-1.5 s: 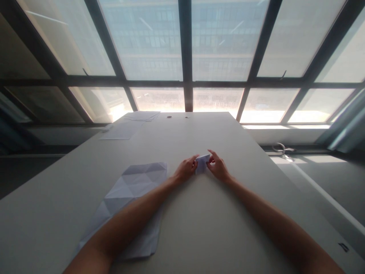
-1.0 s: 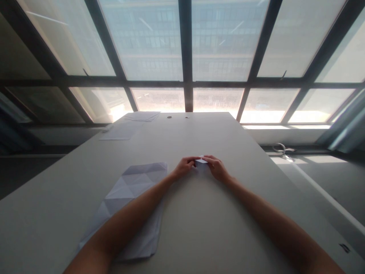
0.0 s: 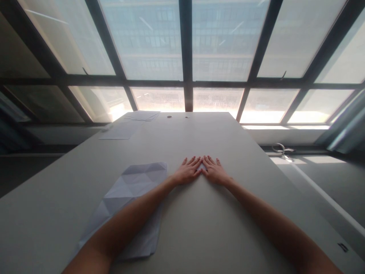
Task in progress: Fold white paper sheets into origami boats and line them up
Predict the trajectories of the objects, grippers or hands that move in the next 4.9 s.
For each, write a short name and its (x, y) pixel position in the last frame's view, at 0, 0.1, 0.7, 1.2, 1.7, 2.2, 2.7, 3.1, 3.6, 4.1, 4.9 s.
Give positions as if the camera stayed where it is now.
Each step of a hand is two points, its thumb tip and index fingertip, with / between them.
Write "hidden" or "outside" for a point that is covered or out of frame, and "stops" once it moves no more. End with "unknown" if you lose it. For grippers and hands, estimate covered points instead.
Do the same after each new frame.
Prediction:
white origami paper boat: (202, 166) (202, 166) (201, 163) (201, 164) (201, 165) (201, 169) (201, 173) (201, 172) (201, 158) (200, 155) (195, 162)
left hand: (202, 171)/(203, 159) (202, 171)/(204, 160) (201, 169)/(199, 159) (202, 172)/(199, 161) (202, 173)/(200, 161) (202, 164)/(201, 164) (201, 162)/(200, 169) (200, 161)/(200, 167) (189, 151)/(191, 153) (186, 150)/(186, 151) (198, 162)/(198, 161)
right hand: (202, 169)/(201, 158) (202, 168)/(202, 158) (203, 167)/(204, 160) (202, 169)/(203, 162) (203, 167)/(203, 157) (202, 164)/(201, 164) (202, 163)/(203, 168) (202, 162)/(204, 168) (212, 153)/(211, 157) (214, 153)/(215, 154) (202, 168)/(205, 171)

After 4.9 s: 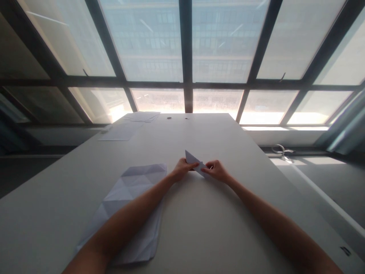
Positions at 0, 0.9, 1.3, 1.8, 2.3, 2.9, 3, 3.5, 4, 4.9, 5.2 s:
white origami paper boat: (196, 164) (202, 171) (199, 161) (197, 160) (197, 167) (205, 167) (206, 167) (203, 166) (204, 165) (199, 166) (199, 165)
left hand: (199, 164)/(199, 163) (193, 155)/(196, 157) (200, 164)/(201, 165) (195, 158)/(197, 159) (188, 152)/(189, 154) (199, 161)/(195, 155) (201, 163)/(197, 160) (204, 165)/(202, 164) (200, 163)/(202, 159) (197, 168)/(198, 164) (196, 168)/(198, 165)
right hand: (202, 169)/(206, 172) (202, 173)/(205, 176) (199, 172)/(202, 175) (200, 173)/(203, 176) (202, 180)/(206, 180) (203, 165)/(205, 170) (204, 163)/(205, 169) (203, 160)/(204, 171) (205, 161)/(205, 169) (204, 166)/(207, 172) (205, 166)/(207, 171)

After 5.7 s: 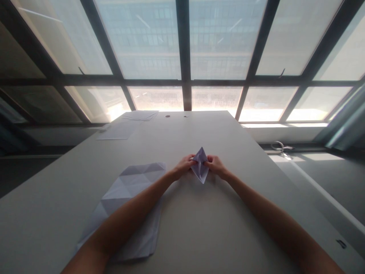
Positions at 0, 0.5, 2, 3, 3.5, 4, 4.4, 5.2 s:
white origami paper boat: (201, 165) (200, 163) (200, 162) (205, 141) (203, 139) stops
left hand: (199, 162)/(200, 159) (199, 162)/(202, 158) (188, 155)/(190, 153) stops
right hand: (202, 163)/(203, 164) (204, 162)/(203, 158) (203, 156)/(207, 161) (207, 139)/(208, 137) (203, 135)/(205, 133) (211, 138)/(214, 139) (207, 143)/(208, 143) (214, 144)/(212, 144)

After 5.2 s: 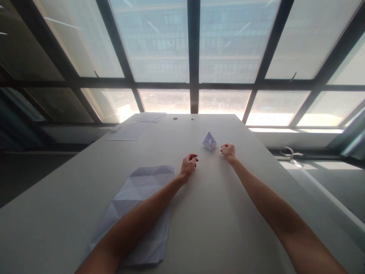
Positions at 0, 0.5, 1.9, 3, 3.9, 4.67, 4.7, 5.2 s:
creased white paper sheet: (141, 199) (141, 199) (147, 205) (178, 183) (212, 190) stops
left hand: (195, 160)/(198, 156) (178, 158)/(176, 159) (169, 163)/(166, 167) (186, 137)/(188, 140) (206, 175)/(206, 166) (202, 173)/(202, 164) (202, 173)/(202, 164) (207, 177)/(210, 167)
right hand: (222, 147)/(220, 148) (205, 161)/(201, 162) (177, 179)/(172, 177) (196, 164)/(194, 168) (207, 171)/(206, 162) (222, 167)/(223, 158) (223, 166)/(223, 158) (209, 177)/(207, 166)

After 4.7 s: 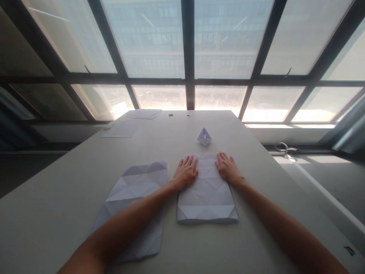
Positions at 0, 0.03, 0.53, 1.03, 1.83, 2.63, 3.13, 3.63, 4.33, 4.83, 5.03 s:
creased white paper sheet: (206, 183) (206, 184) (206, 184) (207, 183) (207, 183) (204, 177) (205, 171) (205, 166) (207, 162) (204, 170) (206, 171)
left hand: (197, 170)/(197, 160) (197, 169)/(197, 160) (202, 173)/(205, 163) (207, 186)/(206, 165) (206, 184)/(206, 163) (198, 173)/(204, 172) (196, 163)/(197, 164) (191, 157)/(191, 158) (194, 162)/(189, 148) (201, 173)/(204, 165) (205, 177)/(204, 164)
right hand: (217, 163)/(218, 154) (218, 162)/(218, 154) (204, 173)/(202, 162) (211, 168)/(210, 159) (207, 173)/(204, 162) (211, 175)/(204, 169) (216, 163)/(217, 164) (217, 161)/(215, 160) (221, 156)/(221, 159) (214, 164)/(214, 163) (216, 165)/(218, 154)

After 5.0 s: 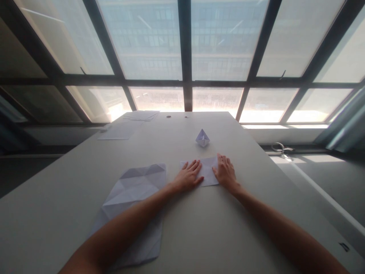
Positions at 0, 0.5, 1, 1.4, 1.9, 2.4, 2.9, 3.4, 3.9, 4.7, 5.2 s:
left hand: (204, 178)/(203, 165) (206, 180)/(205, 164) (201, 173)/(197, 161) (195, 169)/(190, 159) (198, 172)/(201, 163) (200, 173)/(202, 166) (202, 175)/(202, 178) (203, 178)/(204, 165) (202, 176)/(201, 163) (199, 171)/(201, 167) (198, 168)/(199, 169)
right hand: (215, 166)/(216, 155) (202, 172)/(201, 162) (203, 171)/(204, 161) (208, 168)/(209, 158) (210, 168)/(208, 160) (209, 169)/(210, 169) (207, 172)/(205, 162) (206, 175)/(204, 161) (208, 175)/(206, 161) (209, 170)/(206, 167) (210, 168)/(207, 169)

